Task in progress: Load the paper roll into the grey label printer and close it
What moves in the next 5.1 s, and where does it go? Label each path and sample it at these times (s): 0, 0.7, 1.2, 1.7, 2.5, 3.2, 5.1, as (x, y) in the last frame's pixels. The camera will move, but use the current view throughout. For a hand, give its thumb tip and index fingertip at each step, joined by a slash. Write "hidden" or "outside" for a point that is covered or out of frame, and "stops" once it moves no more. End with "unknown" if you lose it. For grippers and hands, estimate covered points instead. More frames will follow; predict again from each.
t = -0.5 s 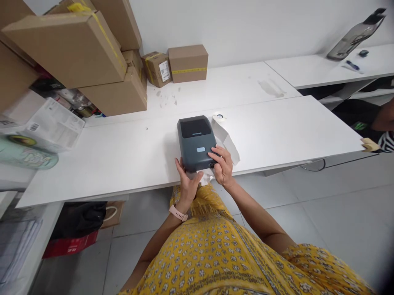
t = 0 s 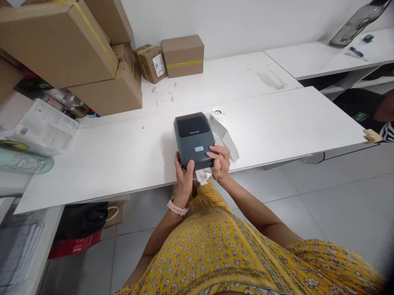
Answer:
grey label printer: (195, 142) (196, 144) (193, 141) (196, 140) (189, 124) stops
large wide paper roll: (217, 118) (217, 118) (217, 118) (217, 118) (217, 118) (217, 118) (204, 115)
left hand: (189, 161)/(177, 151) (208, 168)/(207, 183) (179, 172)/(184, 177) (180, 161)/(174, 146) (187, 142)/(174, 125) (182, 146)/(174, 126) (182, 146)/(172, 127)
right hand: (216, 159)/(204, 155) (219, 158)/(206, 155) (194, 151)/(196, 153) (218, 157)/(217, 136) (192, 69)/(194, 45) (194, 144)/(185, 144) (198, 131)/(192, 116)

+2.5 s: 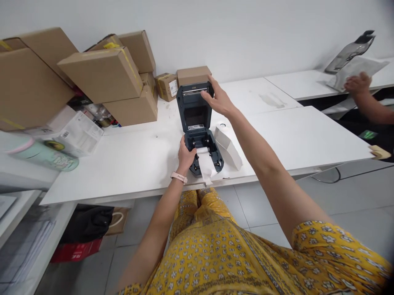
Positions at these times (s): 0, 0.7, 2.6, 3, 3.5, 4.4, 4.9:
small narrow paper roll: (202, 151) (203, 154) hidden hidden (234, 146) stops
large wide paper roll: (221, 131) (221, 131) (211, 126) (199, 144) stops
left hand: (195, 149)/(185, 134) (190, 153)/(185, 135) (190, 153)/(183, 136) (191, 153)/(182, 136) (191, 153)/(184, 136) (202, 161)/(187, 150) (200, 162)/(188, 148)
right hand: (203, 91)/(205, 75) (201, 152)/(193, 151) (205, 138)/(201, 127) (199, 154)/(192, 143) (197, 160)/(191, 151) (222, 126)/(216, 127) (214, 157)/(213, 144)

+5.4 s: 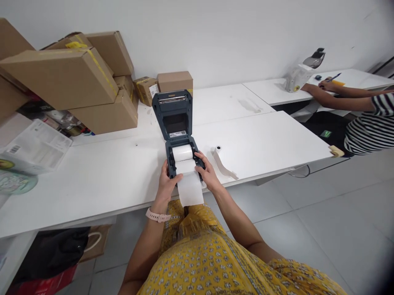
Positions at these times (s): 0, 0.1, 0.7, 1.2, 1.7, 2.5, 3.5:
grey label printer: (179, 139) (179, 139) (180, 140) (180, 149) (183, 158) stops
left hand: (182, 173)/(169, 158) (184, 172)/(171, 158) (189, 172)/(170, 159) (188, 180)/(170, 165) (189, 181)/(171, 165) (180, 188)/(168, 180) (176, 186)/(178, 200)
right hand: (196, 167)/(194, 153) (196, 167)/(194, 153) (198, 139)/(202, 125) (188, 113)/(177, 113) (185, 151)/(185, 159) (174, 157)/(170, 147) (183, 154)/(184, 137)

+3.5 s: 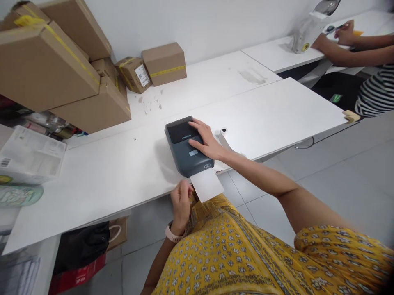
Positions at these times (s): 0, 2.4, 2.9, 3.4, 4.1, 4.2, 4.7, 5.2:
grey label printer: (188, 147) (183, 128) stops
large wide paper roll: (187, 142) (187, 142) (187, 142) (185, 143) (245, 113) (231, 108) (210, 122) (210, 125)
left hand: (186, 179)/(190, 191) (177, 140)/(168, 130) (176, 139)/(169, 133) (174, 139)/(163, 132) (178, 138)/(167, 131) (178, 138)/(167, 131) (178, 138)/(168, 132) (174, 140)/(167, 132)
right hand: (188, 143)/(186, 124) (192, 47)/(178, 64) (191, 96)/(184, 102) (185, 150)/(175, 140) (237, 127)/(232, 96) (227, 119)/(228, 96) (209, 127)/(209, 112) (220, 139)/(218, 132)

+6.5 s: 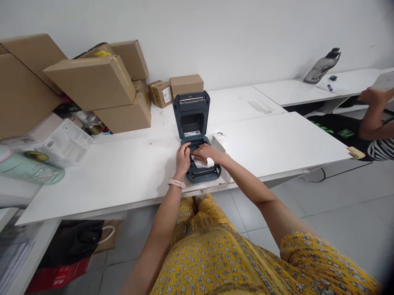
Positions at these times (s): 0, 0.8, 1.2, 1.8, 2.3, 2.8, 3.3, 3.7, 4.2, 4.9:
grey label printer: (194, 138) (194, 139) (195, 139) (195, 140) (195, 140) (200, 156) stops
left hand: (187, 149)/(191, 143) (189, 148)/(192, 144) (189, 148)/(192, 144) (199, 164)/(186, 152) (204, 179)/(184, 164) (199, 179)/(187, 166) (194, 168)/(188, 161) (205, 184)/(206, 197) (212, 180)/(210, 194) (190, 177)/(184, 166)
right hand: (195, 157)/(192, 158) (197, 172)/(193, 166) (197, 174)/(193, 169) (206, 172)/(198, 169) (198, 81)/(190, 89) (212, 172)/(203, 162) (218, 170)/(205, 165) (217, 169)/(205, 166) (211, 166)/(202, 163) (205, 170)/(202, 162)

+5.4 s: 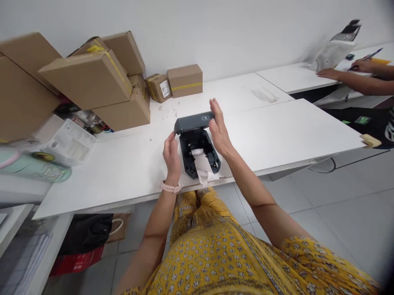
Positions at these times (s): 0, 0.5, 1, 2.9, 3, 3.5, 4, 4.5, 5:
grey label printer: (197, 143) (193, 134) (193, 134) (194, 133) (195, 134) (193, 132) (193, 133) (192, 135) (195, 143)
small narrow paper roll: (198, 152) (198, 152) (196, 152) (228, 147) (228, 147) (228, 147) (228, 147) (228, 147) hidden
large wide paper roll: (218, 132) (218, 132) (218, 132) hidden hidden (194, 147) stops
left hand: (176, 141)/(174, 133) (192, 152)/(180, 138) (186, 155)/(179, 140) (186, 155)/(180, 140) (186, 155)/(180, 140) (186, 155)/(180, 140) (186, 154)/(181, 141) (186, 154)/(180, 140) (220, 172)/(212, 154)
right hand: (209, 122)/(209, 99) (192, 108)/(188, 101) (197, 152)/(193, 153) unknown

